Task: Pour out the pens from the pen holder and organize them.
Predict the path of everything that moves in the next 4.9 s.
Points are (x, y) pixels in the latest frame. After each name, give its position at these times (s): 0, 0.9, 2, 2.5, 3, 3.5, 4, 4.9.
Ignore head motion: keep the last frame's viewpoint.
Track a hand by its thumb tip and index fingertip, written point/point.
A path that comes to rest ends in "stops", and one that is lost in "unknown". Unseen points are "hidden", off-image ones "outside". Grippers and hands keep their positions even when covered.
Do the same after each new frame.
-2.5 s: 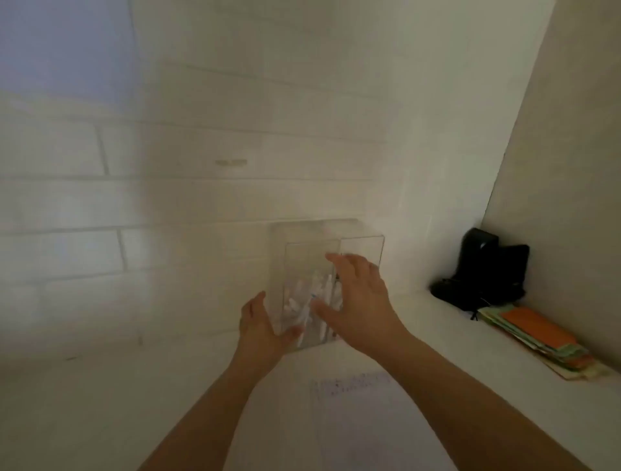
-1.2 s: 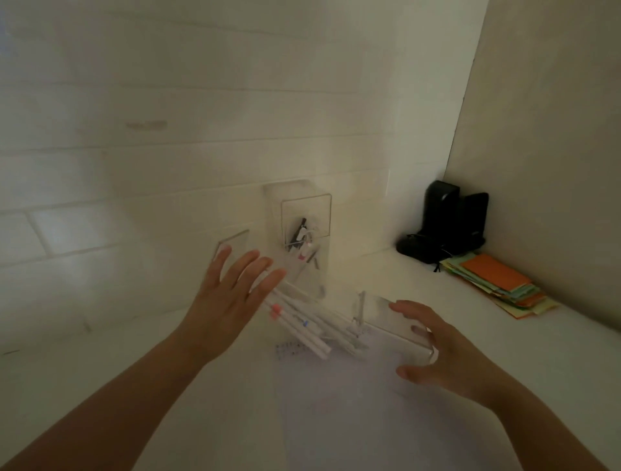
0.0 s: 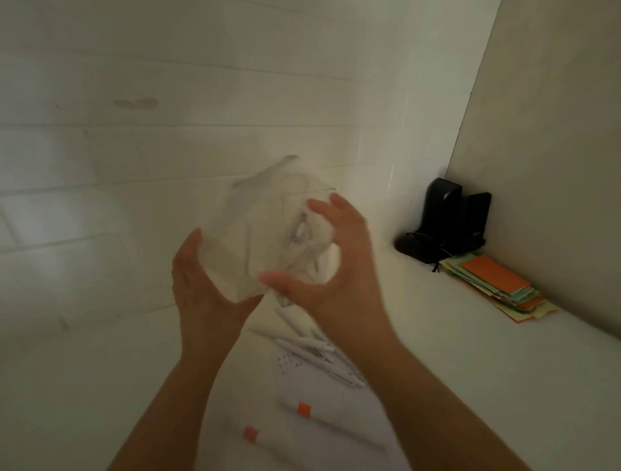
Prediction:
clear plastic pen holder: (264, 233) (223, 257) (228, 259) stops
clear plastic pen holder: (306, 243) (306, 243) (319, 220) (403, 256) (371, 318) (381, 247) (444, 271) (383, 197)
white pen with salmon-pink band: (272, 449) (267, 395) (327, 401) stops
bunch of assorted pens: (315, 350) (315, 350) (315, 350) (315, 350) (315, 350) (315, 350) (315, 350) (359, 341)
left hand: (268, 282)/(202, 235) (235, 290)/(199, 255) (332, 299)/(282, 252) (321, 320)/(313, 237) (303, 281)/(346, 262) (324, 185)/(382, 200) (336, 263)/(382, 209) (375, 293)/(362, 273)
right hand: (257, 278)/(300, 202) (257, 420)/(254, 438) (303, 236)/(373, 188) (457, 279)/(465, 244) (485, 319)/(472, 304) (438, 349)/(468, 299) (495, 325)/(472, 284) (361, 206)/(434, 168)

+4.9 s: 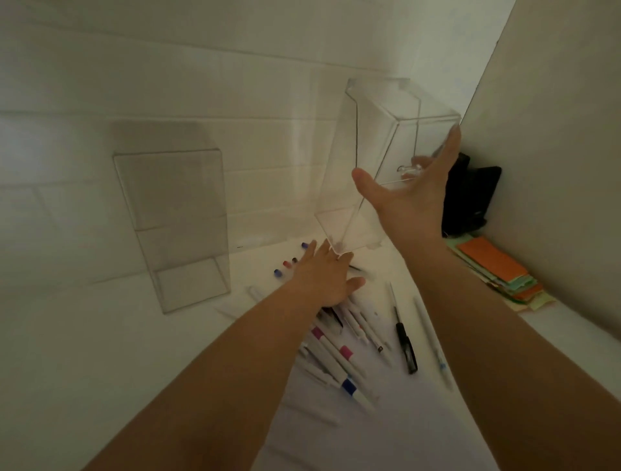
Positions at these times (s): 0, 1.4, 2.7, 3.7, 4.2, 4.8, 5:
clear plastic pen holder: (383, 160) (280, 209) stops
white pen with salmon-pink band: (306, 411) (306, 411) (306, 411) (406, 417) (459, 420) (425, 409) (425, 409)
white pen with orange band: (296, 459) (296, 459) (296, 459) (385, 387) (386, 417) (387, 420) (384, 423)
bunch of assorted pens: (340, 325) (314, 366) (387, 333) (387, 324) (387, 324) (381, 324) (380, 316)
left hand: (361, 274)/(348, 250) (281, 469)/(312, 343) (338, 341)/(319, 298) outside/(396, 420) (346, 393)/(347, 399) (347, 402)/(347, 401) (350, 397)/(351, 388)
right hand: (355, 170)/(451, 127) (356, 360)/(358, 341) outside (393, 391)/(376, 371) (396, 383)/(382, 351) (386, 358)/(378, 340) (406, 339)/(391, 322)

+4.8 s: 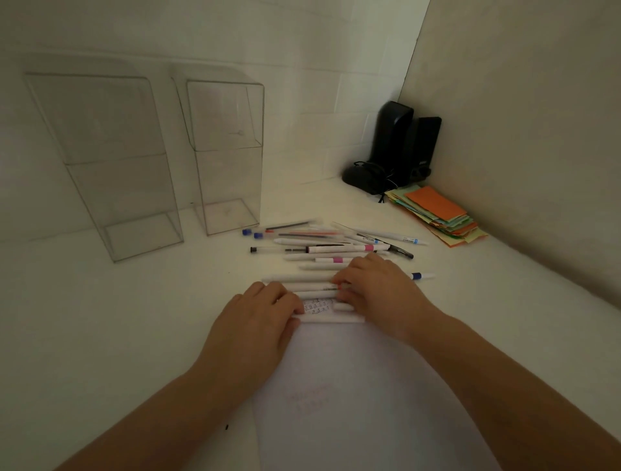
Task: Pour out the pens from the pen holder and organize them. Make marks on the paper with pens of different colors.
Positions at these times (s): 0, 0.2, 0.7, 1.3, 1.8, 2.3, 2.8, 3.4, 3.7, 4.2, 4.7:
white pen with salmon-pink band: (349, 307) (349, 307) (349, 307) (349, 307) (399, 299) (355, 293) (357, 303) (370, 293) (336, 306) (344, 308) (341, 308)
white pen with orange band: (325, 319) (322, 322) (315, 302) (307, 282) stops
left hand: (295, 318)/(298, 321) (298, 314)/(302, 311) (330, 292)/(299, 232) (342, 265)/(306, 221) (328, 370)/(329, 297) (318, 323)/(318, 267) (330, 328)/(323, 336) (308, 366)/(294, 318) (307, 368)/(294, 320) (305, 367)/(298, 317) (313, 373)/(301, 317)
right hand: (334, 285)/(328, 273) (352, 269)/(340, 256) (380, 239)/(387, 224) (350, 212)/(343, 201) (387, 292)/(372, 292) (336, 284)/(326, 302) (328, 303)/(334, 316) (321, 300)/(333, 310) (295, 313)/(311, 320) (295, 312)/(312, 321) (296, 318)/(314, 323)

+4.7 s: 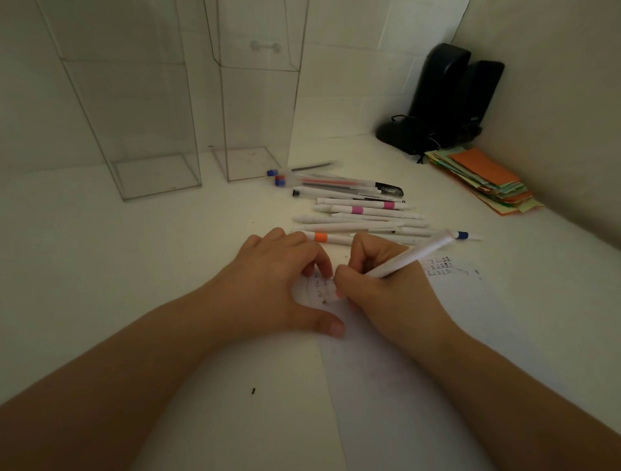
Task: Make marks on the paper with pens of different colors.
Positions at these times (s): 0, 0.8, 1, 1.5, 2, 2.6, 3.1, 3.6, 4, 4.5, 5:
white pen with salmon-pink band: (393, 265) (413, 251) (408, 253) (395, 256) (405, 262) (525, 258) hidden outside outside hidden hidden
left hand: (353, 338)/(338, 276) (305, 250)/(334, 237) (317, 258)/(341, 244) (334, 258)/(325, 249) (359, 278)/(351, 278) (371, 332)/(377, 303) outside outside outside (430, 366)/(407, 313) (344, 319)/(355, 295)
right hand: (332, 275)/(355, 282) (365, 221)/(365, 253) (389, 216)/(362, 254) (381, 219)/(359, 255) (386, 224)/(368, 268) (438, 210)/(453, 256) unknown

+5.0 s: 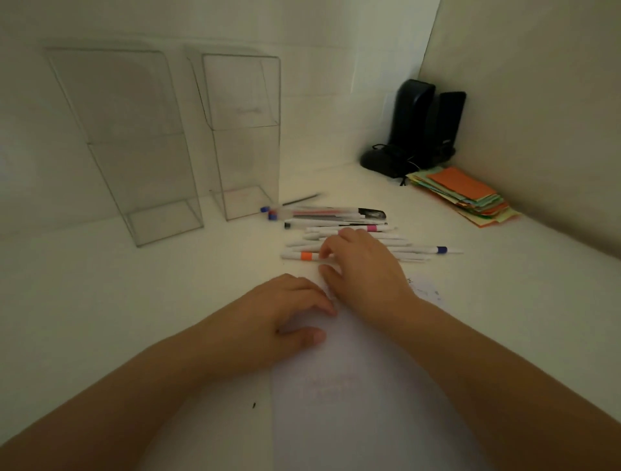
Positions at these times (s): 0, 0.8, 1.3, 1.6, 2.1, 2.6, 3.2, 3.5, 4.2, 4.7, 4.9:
white pen with orange band: (320, 256) (320, 256) (320, 256) (320, 256) (320, 256) (320, 256) (320, 256) (320, 256) (320, 256) (319, 254) (314, 238)
white pen with blue barcode label: hidden (327, 226) (322, 280) (377, 232) (333, 261) (328, 268) (332, 268) (315, 280) (251, 284) (212, 286) (198, 271)
left hand: (329, 336)/(341, 314) (331, 304)/(311, 265) (339, 338)/(340, 291) (278, 282)/(298, 283) (282, 286)/(298, 278) (284, 288)/(297, 281) (282, 286)/(296, 283) (281, 245)/(300, 240) (294, 283)/(269, 310) (263, 262)/(248, 307) (277, 269)/(245, 308)
right hand: (321, 257)/(320, 244) (339, 201)/(327, 196) (326, 244)/(317, 227) (348, 227)/(334, 233) (284, 277)/(302, 283) (283, 283)/(306, 289) (284, 286)/(305, 291) (285, 266)/(282, 264) (317, 253)/(306, 240) (326, 254)/(321, 251) (324, 240)/(316, 237)

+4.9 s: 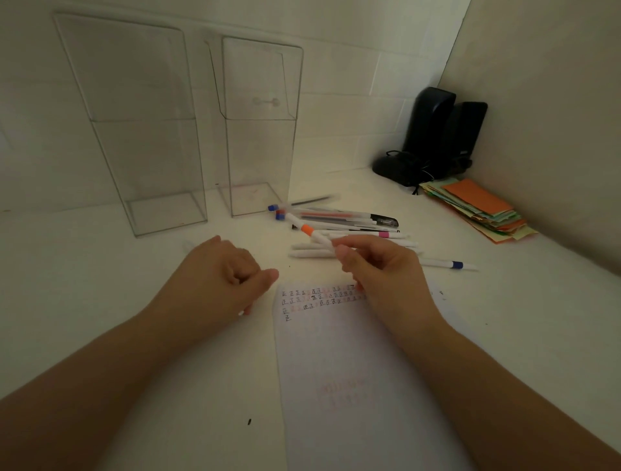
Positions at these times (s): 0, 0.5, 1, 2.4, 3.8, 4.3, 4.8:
white pen with orange band: (325, 241) (328, 257) (357, 269) (355, 273) (351, 270) (348, 275) (360, 278)
left hand: (284, 271)/(246, 311) (300, 271)/(312, 274) (325, 280)/(340, 273) (315, 350)/(308, 294) (289, 281)/(315, 250) (312, 295)/(310, 272) (317, 294)/(290, 302)
right hand: (336, 244)/(329, 240) (322, 248)/(308, 259) (331, 241)/(321, 276) (300, 291)/(320, 295) (334, 239)/(320, 277) (327, 245)/(318, 281) (333, 245)/(328, 291)

